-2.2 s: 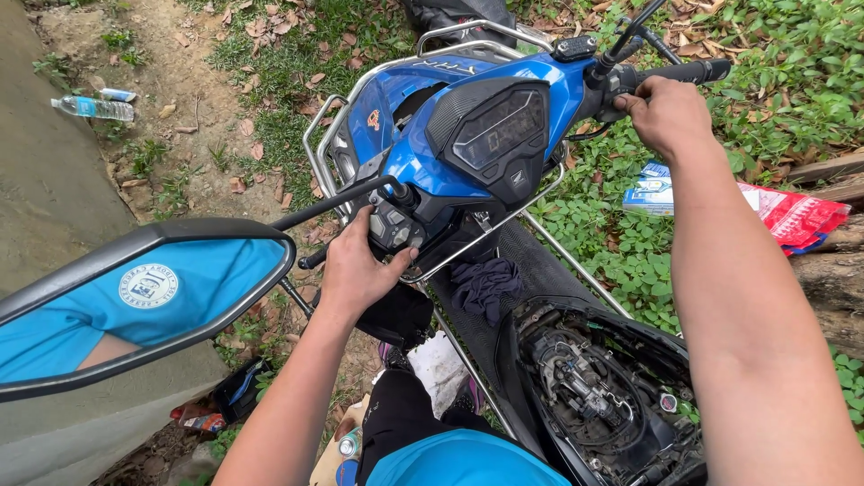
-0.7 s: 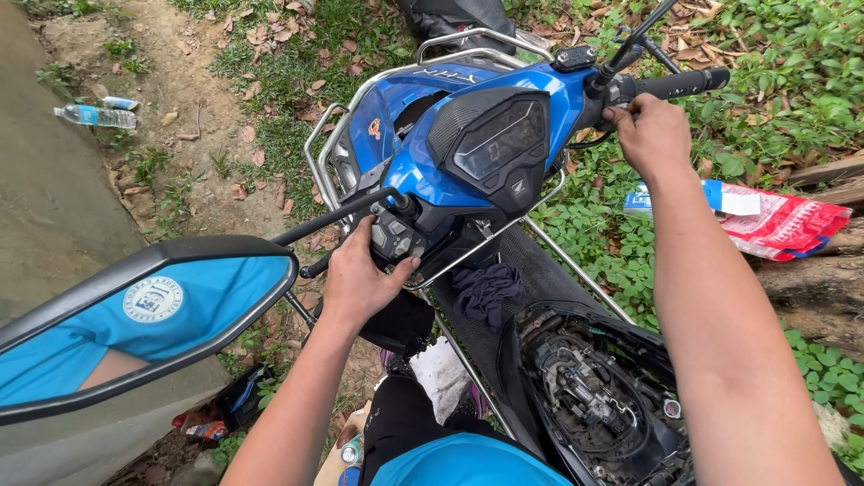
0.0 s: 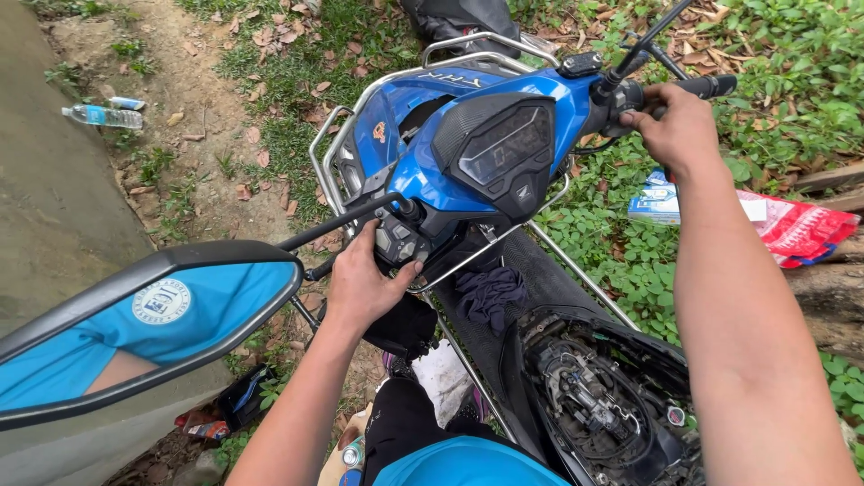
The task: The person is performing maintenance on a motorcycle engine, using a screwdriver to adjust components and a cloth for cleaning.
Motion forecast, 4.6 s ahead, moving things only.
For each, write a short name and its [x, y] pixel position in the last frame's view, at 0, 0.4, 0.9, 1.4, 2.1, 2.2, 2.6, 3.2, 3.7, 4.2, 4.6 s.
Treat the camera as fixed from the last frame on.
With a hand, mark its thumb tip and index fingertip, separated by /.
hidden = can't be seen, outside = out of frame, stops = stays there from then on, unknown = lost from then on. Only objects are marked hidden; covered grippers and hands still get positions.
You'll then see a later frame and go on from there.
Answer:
screwdriver with black and orange handle: [668, 173] [668, 182] [599, 300] [541, 418] [542, 429] [542, 429] [540, 429] [537, 426] [539, 432] [549, 443] [551, 444]
left hand: [419, 262]/[370, 218] [418, 262]/[371, 218] [408, 263]/[375, 221] [406, 259]/[368, 217] [406, 258]/[371, 221] [406, 261]/[369, 222] [406, 261]/[369, 221] [397, 229]/[377, 225] stops
right hand: [622, 116]/[642, 94] [623, 118]/[640, 103] [584, 245]/[594, 242] [535, 374]/[534, 364] [532, 386]/[528, 378] [530, 385]/[527, 378] [529, 387]/[525, 379] [523, 385]/[520, 376] [527, 390]/[523, 381] [537, 399]/[534, 391] [538, 398]/[534, 392]

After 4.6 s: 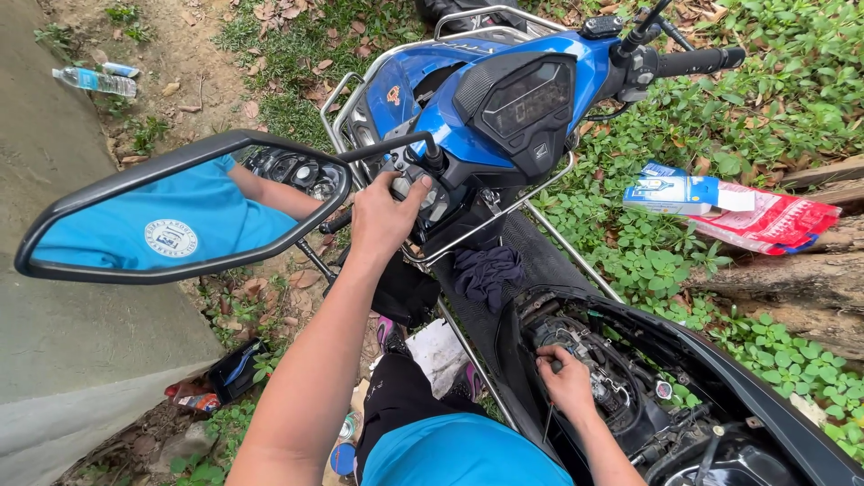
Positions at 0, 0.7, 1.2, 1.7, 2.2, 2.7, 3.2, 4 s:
screwdriver with black and orange handle: [552, 404] [550, 403] [541, 395] [545, 401] [548, 411] [555, 416] [554, 417] [577, 270]
left hand: [427, 178]/[398, 177] [417, 222]/[387, 177] [392, 178]/[408, 210] [396, 179]/[402, 181] [433, 214]/[389, 170] [446, 209]/[386, 172] [436, 188]/[382, 176] [446, 203]/[383, 173]
right hand: [541, 361]/[537, 355] [539, 362]/[535, 357] [529, 352]/[526, 344] [535, 358]/[531, 353] [536, 367]/[534, 361] [544, 371]/[540, 365] [542, 372]/[539, 367] [562, 255]/[584, 218]

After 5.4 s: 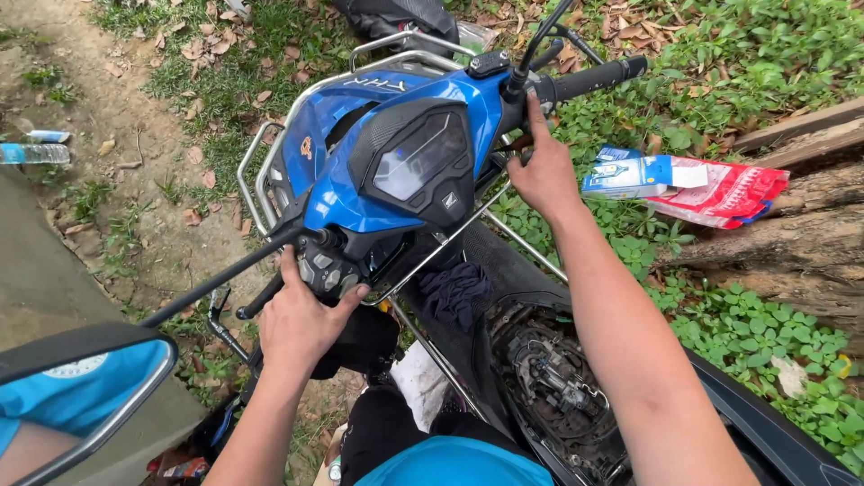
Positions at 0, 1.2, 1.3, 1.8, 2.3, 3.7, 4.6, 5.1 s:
screwdriver with black and orange handle: [537, 182] [540, 202] [538, 202] [543, 209] [551, 222] hidden [599, 164] [522, 424]
right hand: [516, 164]/[534, 95] [513, 167]/[529, 99] [514, 168]/[532, 100] [517, 167]/[533, 104] [526, 183]/[551, 122] [566, 107]/[528, 79] [602, 139]/[615, 98] [523, 390]/[523, 386]

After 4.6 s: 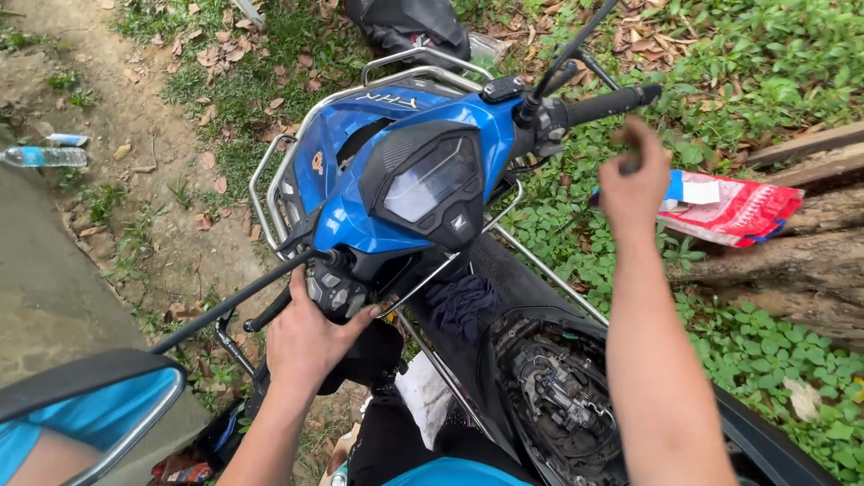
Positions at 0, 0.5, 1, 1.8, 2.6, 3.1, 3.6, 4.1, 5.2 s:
screwdriver with black and orange handle: [607, 186] [524, 443] outside [539, 484] [531, 485] outside outside outside [437, 429]
right hand: [611, 162]/[625, 122] [527, 408]/[526, 404] outside/[525, 475] outside/[519, 476] outside/[513, 476] outside/[517, 478] outside/[523, 482] outside outside

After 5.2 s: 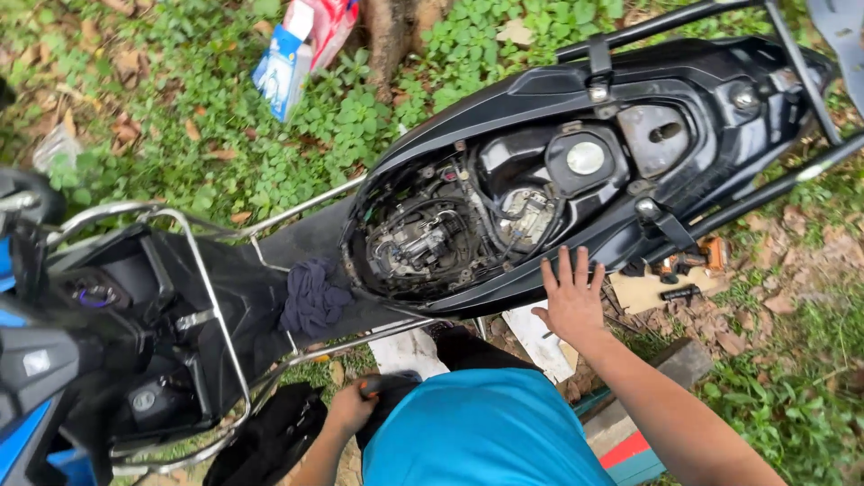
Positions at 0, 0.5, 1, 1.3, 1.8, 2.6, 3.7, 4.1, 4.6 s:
screwdriver with black and orange handle: [370, 389] [344, 427] [290, 433] [265, 420] [279, 397] [271, 402] stops
left hand: [378, 396]/[377, 384] [362, 418]/[356, 424] [317, 434]/[308, 419] [275, 435]/[279, 411] [288, 419]/[279, 407] [278, 427]/[271, 403] [285, 423]/[273, 408] [266, 419]/[282, 389] [265, 418]/[283, 383]
right hand: [532, 312]/[545, 256] [532, 301]/[547, 251] [543, 297]/[585, 235] [524, 290]/[588, 232] [532, 280]/[597, 221] [538, 275]/[604, 215] [529, 282]/[594, 222] stops

